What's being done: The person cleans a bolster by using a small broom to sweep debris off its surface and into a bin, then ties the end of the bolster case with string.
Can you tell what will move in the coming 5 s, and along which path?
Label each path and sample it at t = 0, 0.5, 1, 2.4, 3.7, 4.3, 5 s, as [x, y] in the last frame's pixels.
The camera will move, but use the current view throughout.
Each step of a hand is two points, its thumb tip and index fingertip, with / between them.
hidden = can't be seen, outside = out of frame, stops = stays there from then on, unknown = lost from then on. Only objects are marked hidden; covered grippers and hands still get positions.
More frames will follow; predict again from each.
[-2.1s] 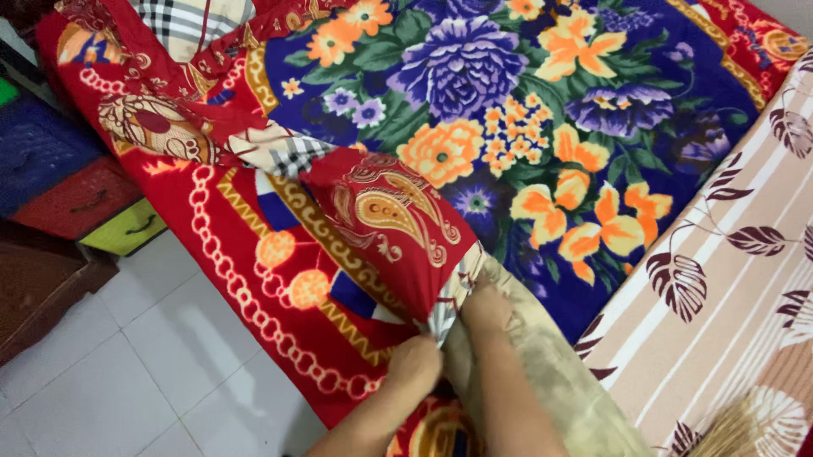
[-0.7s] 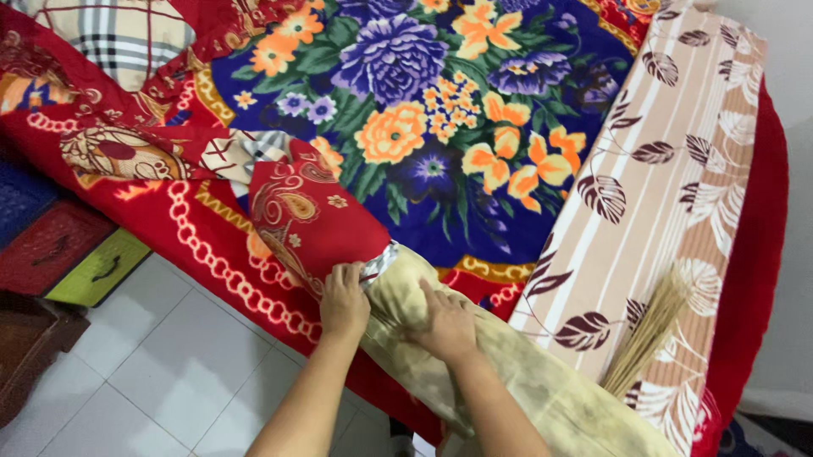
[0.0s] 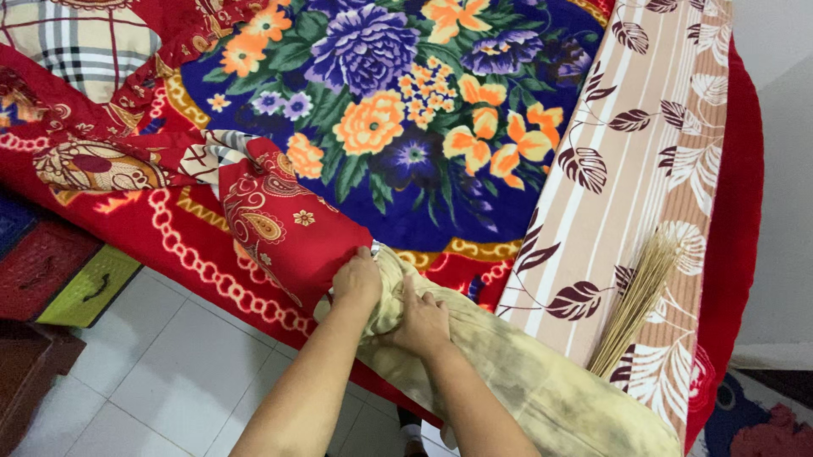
red paisley and plaid bolster case: [267, 203] [269, 211] [276, 226] [323, 169] [316, 190] [281, 225] [278, 178]
beige bolster: [514, 374] [517, 378] [520, 374] [546, 284] [545, 318] [528, 383] [493, 309]
left hand: [374, 262]/[363, 258] [395, 276]/[392, 275] [413, 319]/[410, 291] [385, 263]/[379, 246] [433, 277]/[423, 262] [367, 342]/[368, 317] [364, 253]/[356, 253]
right hand: [377, 343]/[411, 276] [386, 346]/[393, 300] [409, 316]/[411, 292] [430, 250]/[445, 224] [423, 296]/[429, 263] [449, 333]/[479, 281] [432, 267]/[446, 256]

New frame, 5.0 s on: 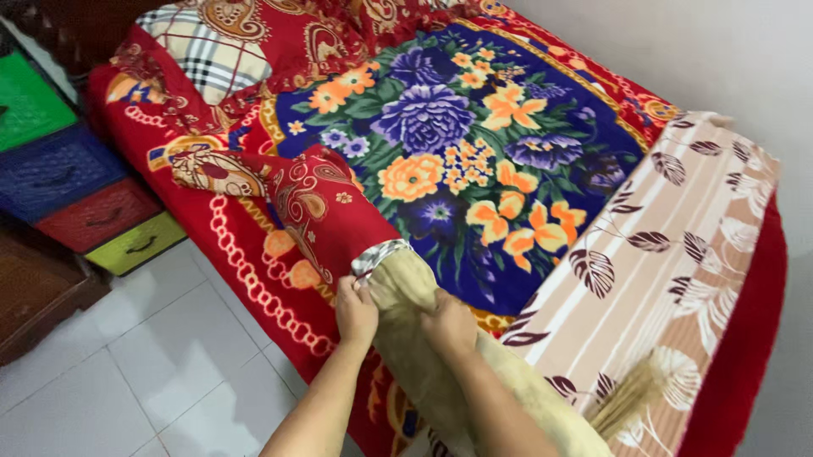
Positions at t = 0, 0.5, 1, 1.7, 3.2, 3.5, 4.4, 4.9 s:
red paisley and plaid bolster case: [311, 201] [310, 204] [312, 204] [313, 227] [343, 178] [335, 189] [329, 226] [324, 242]
beige bolster: [464, 368] [442, 344] [449, 352] [461, 363] [509, 309] [465, 327] [490, 372] [475, 395]
left hand: [363, 283]/[357, 281] [354, 308]/[343, 304] [380, 295]/[376, 268] [411, 314]/[413, 300] [397, 270]/[390, 268] [406, 259]/[399, 260] [427, 319]/[424, 299] [440, 338]/[428, 313]
right hand: [418, 312]/[434, 306] [390, 342]/[411, 290] [392, 340]/[404, 298] [401, 324]/[407, 312] [420, 289]/[452, 272] [455, 286]/[463, 282] [428, 331]/[437, 310] [439, 330]/[443, 307]

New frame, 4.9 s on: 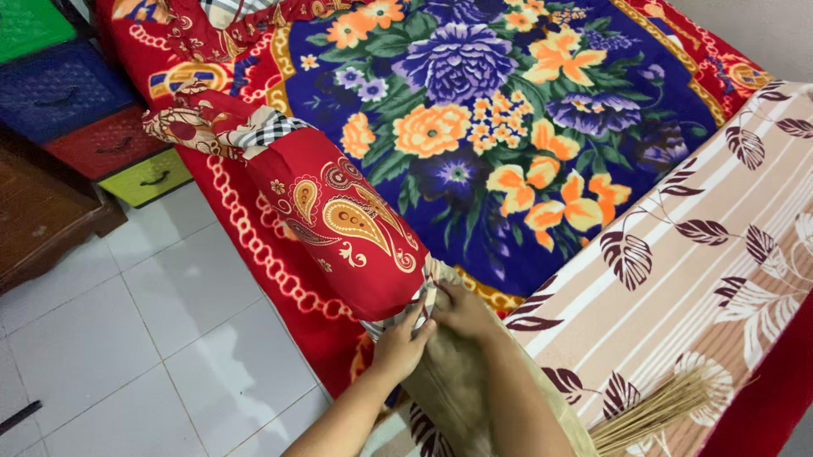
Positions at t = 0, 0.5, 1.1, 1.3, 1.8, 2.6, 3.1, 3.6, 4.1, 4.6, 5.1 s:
red paisley and plaid bolster case: [318, 203] [272, 232] [250, 234] [264, 201] [281, 186] [287, 194] [293, 206] [308, 198] [335, 180] [336, 192] [343, 185]
beige bolster: [464, 387] [432, 416] [406, 425] [429, 391] [423, 368] [459, 380] [450, 383] [471, 372] [504, 349] [513, 334] [494, 332]
left hand: [433, 324]/[424, 294] [377, 333]/[358, 306] [381, 311]/[384, 308] [382, 275]/[387, 275] [341, 319]/[335, 322] [395, 290]/[393, 285] [380, 323]/[387, 307] [367, 315]/[363, 308] [410, 279]/[398, 278] [450, 298]/[439, 291] [397, 301]/[387, 292]
right hand: [435, 313]/[444, 288] [409, 361]/[452, 331] [420, 359]/[438, 359] [443, 322]/[458, 335] [409, 311]/[444, 279] [381, 331]/[395, 296] [405, 311]/[413, 292] [409, 317]/[441, 285] [436, 314]/[479, 270] [458, 291]/[488, 250] [468, 266]/[493, 248]

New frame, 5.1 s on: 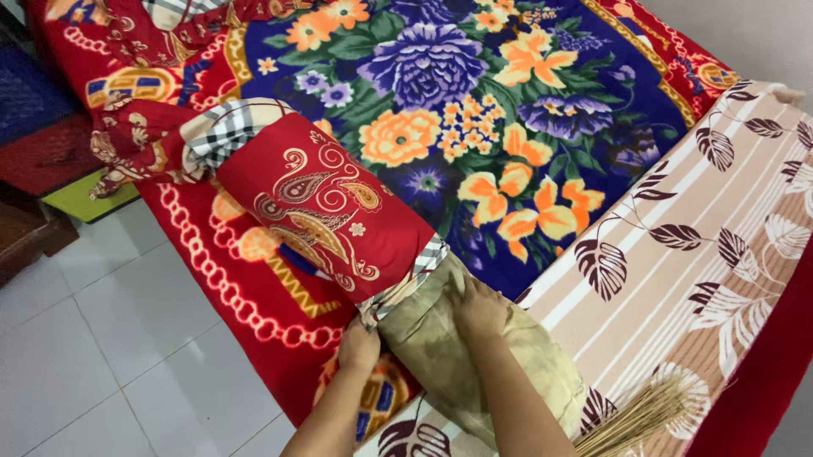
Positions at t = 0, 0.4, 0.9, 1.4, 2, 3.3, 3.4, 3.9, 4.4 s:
red paisley and plaid bolster case: [311, 203] [302, 186] [299, 197] [329, 185] [345, 195] [279, 231] [276, 235] [271, 246] [272, 213]
beige bolster: [470, 355] [406, 363] [338, 420] [376, 412] [389, 422] outside outside outside [348, 423]
left hand: [371, 323]/[361, 313] [335, 299]/[330, 294] [311, 304]/[308, 293] [305, 297]/[308, 278] [339, 360]/[342, 355] [333, 347]/[331, 344] [332, 359]/[335, 356] [297, 403]/[230, 366] [308, 364]/[286, 332]
right hand: [442, 287]/[468, 267] [437, 287]/[443, 299] [351, 343]/[364, 324] [382, 346]/[415, 323] [404, 335]/[426, 335] [316, 421]/[372, 371] [319, 419]/[369, 371] [331, 420]/[365, 373] [370, 335]/[390, 328]

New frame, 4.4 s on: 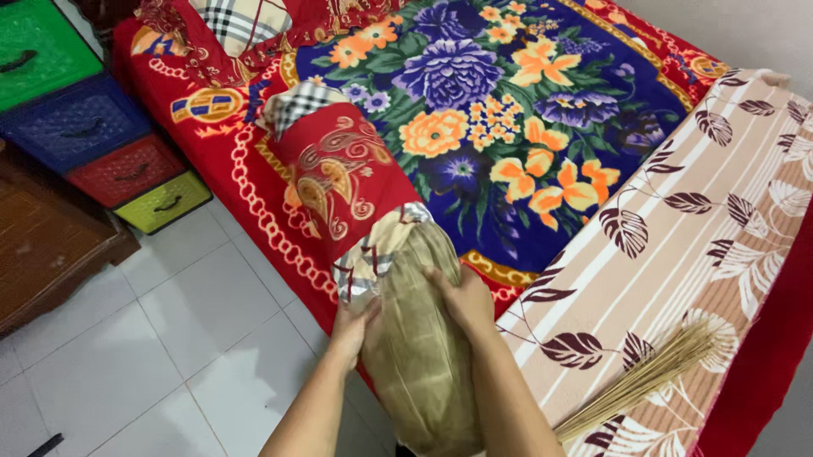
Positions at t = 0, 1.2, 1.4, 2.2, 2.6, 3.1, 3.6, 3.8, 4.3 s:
red paisley and plaid bolster case: [340, 180] [311, 181] [319, 196] [344, 191] [367, 178] [376, 179] [379, 184] [374, 187] [349, 194]
beige bolster: [419, 343] [409, 360] [411, 372] [438, 353] [476, 321] [476, 321] [487, 321] [475, 324] [451, 345]
left hand: [378, 302]/[354, 283] [369, 275]/[368, 250] [398, 305]/[405, 288] [362, 313]/[357, 307] [405, 287]/[398, 273] [387, 290]/[385, 290] [420, 313]/[417, 315] [414, 319]/[406, 315] [418, 313]/[403, 294]
right hand: [434, 267]/[445, 269] [386, 331]/[403, 291] [401, 332]/[407, 297] [439, 292]/[463, 276] [410, 318]/[447, 272] [453, 278]/[465, 265] [462, 268]/[472, 263] [483, 271]/[495, 262] [462, 341]/[484, 319]

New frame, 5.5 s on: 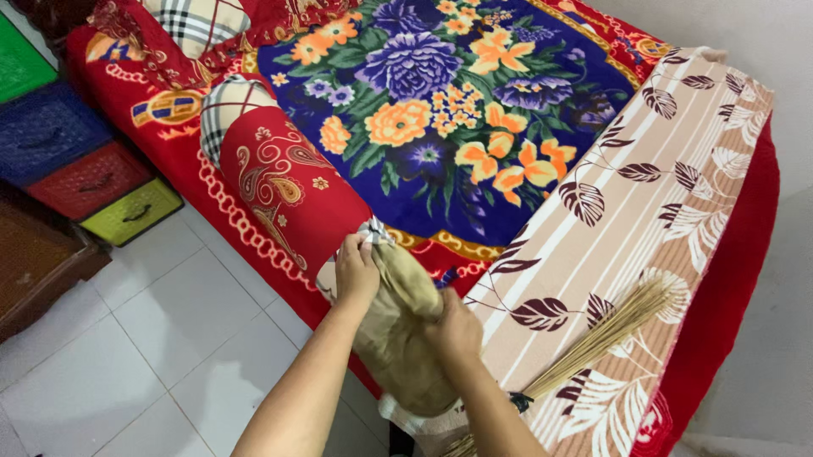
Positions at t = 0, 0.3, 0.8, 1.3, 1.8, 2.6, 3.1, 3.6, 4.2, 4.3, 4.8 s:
red paisley and plaid bolster case: [286, 190] [282, 189] [273, 196] [267, 202] [277, 212] [324, 176] [334, 181] [346, 189] [326, 180] [319, 181] [308, 187]
beige bolster: [404, 330] [416, 309] [422, 323] [421, 321] [430, 327] [455, 277] [461, 275] [475, 276] [460, 288] [455, 291] [448, 295]
left hand: [367, 245]/[366, 242] [372, 268]/[367, 260] [384, 261]/[366, 243] [373, 264]/[371, 256] [401, 285]/[397, 274] [377, 273]/[369, 260] [381, 291]/[379, 291] [411, 301]/[411, 306] [427, 246]/[416, 221] [408, 262]/[394, 235] [400, 273]/[389, 251]
right hand: [419, 317]/[438, 298] [419, 313]/[440, 266] [383, 334]/[394, 277] [381, 336]/[387, 284] [401, 320]/[405, 282] [403, 305]/[443, 250] [429, 269]/[451, 241] [441, 255]/[455, 232] [405, 314]/[431, 275] [399, 326]/[424, 281] [400, 351]/[416, 297]

